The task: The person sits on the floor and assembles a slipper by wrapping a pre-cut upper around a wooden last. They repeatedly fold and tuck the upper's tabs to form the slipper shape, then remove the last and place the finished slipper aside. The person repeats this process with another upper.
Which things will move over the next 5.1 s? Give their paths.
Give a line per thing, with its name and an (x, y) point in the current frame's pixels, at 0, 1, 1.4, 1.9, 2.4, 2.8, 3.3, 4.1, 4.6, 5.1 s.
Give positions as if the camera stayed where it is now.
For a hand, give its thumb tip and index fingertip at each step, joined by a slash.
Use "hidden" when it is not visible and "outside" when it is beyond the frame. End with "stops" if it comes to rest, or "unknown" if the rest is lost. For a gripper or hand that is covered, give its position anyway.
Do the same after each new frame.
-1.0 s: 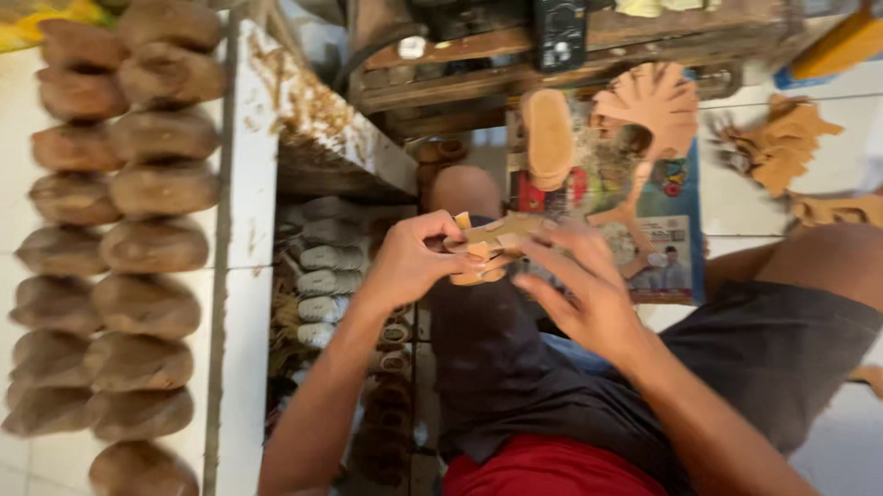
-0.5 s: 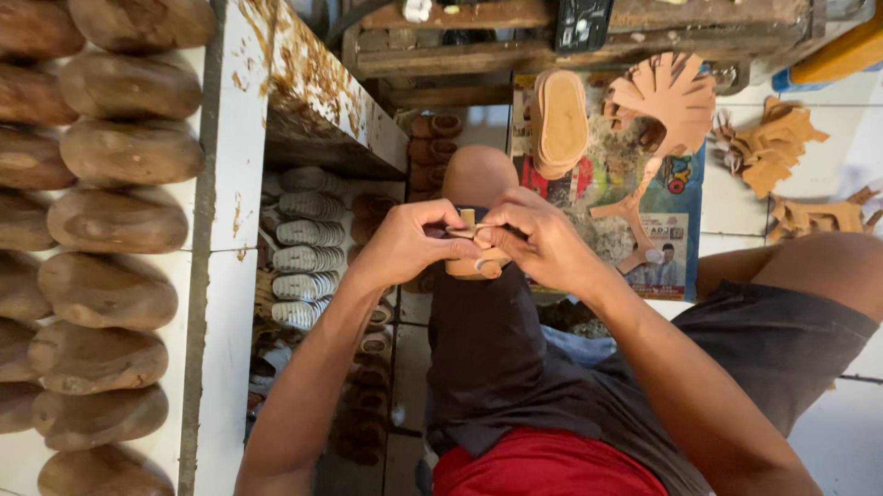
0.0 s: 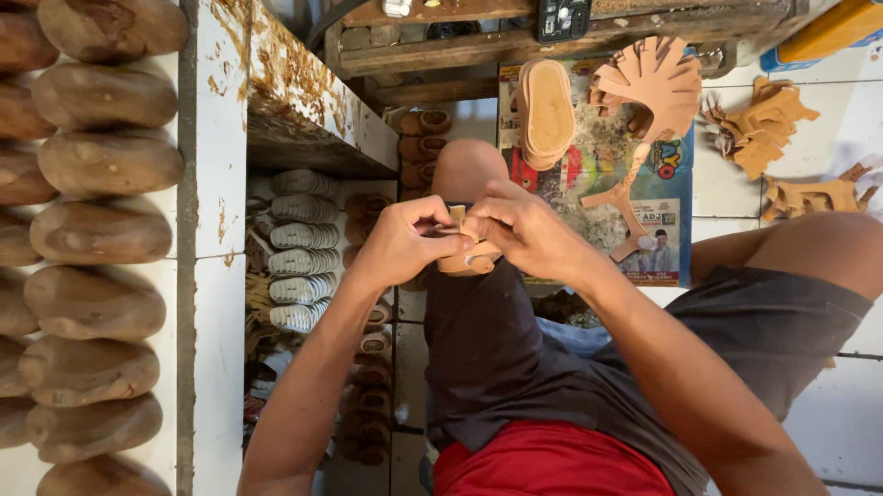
left hand: (467, 243)/(452, 238) (464, 250)/(450, 242) (474, 278)/(459, 259) (475, 308)/(464, 295) (474, 317)/(460, 292) (483, 288)/(526, 278) (520, 263)/(575, 265) (534, 288)/(534, 281) (488, 280)/(476, 264) (483, 288)/(476, 274)
right hand: (474, 227)/(472, 222) (480, 249)/(481, 238) (480, 277)/(478, 221) (491, 293)/(481, 245) (507, 261)/(494, 236) (547, 201)/(528, 189) (565, 169)/(548, 183) (608, 252)/(599, 191) (499, 239)/(490, 222) (501, 256)/(487, 247)

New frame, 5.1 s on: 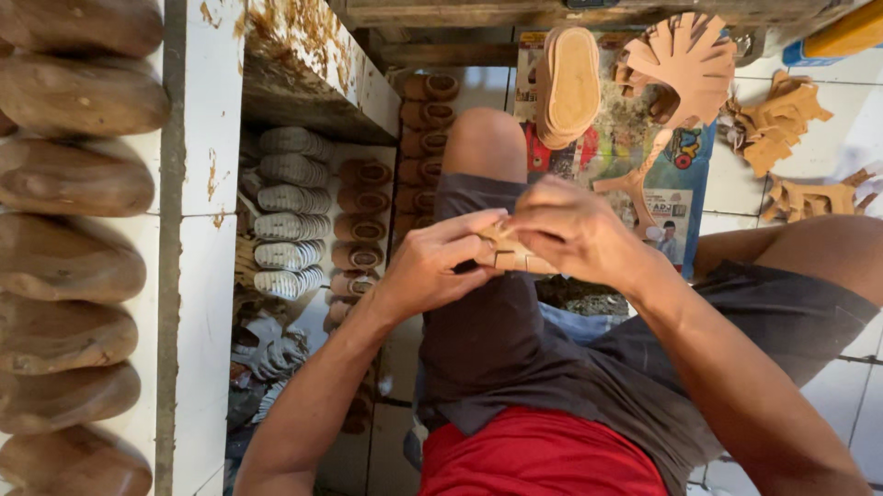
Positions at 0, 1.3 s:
left hand: (493, 268)/(488, 252) (616, 268)/(617, 186)
right hand: (516, 236)/(504, 225) (648, 272)/(636, 213)

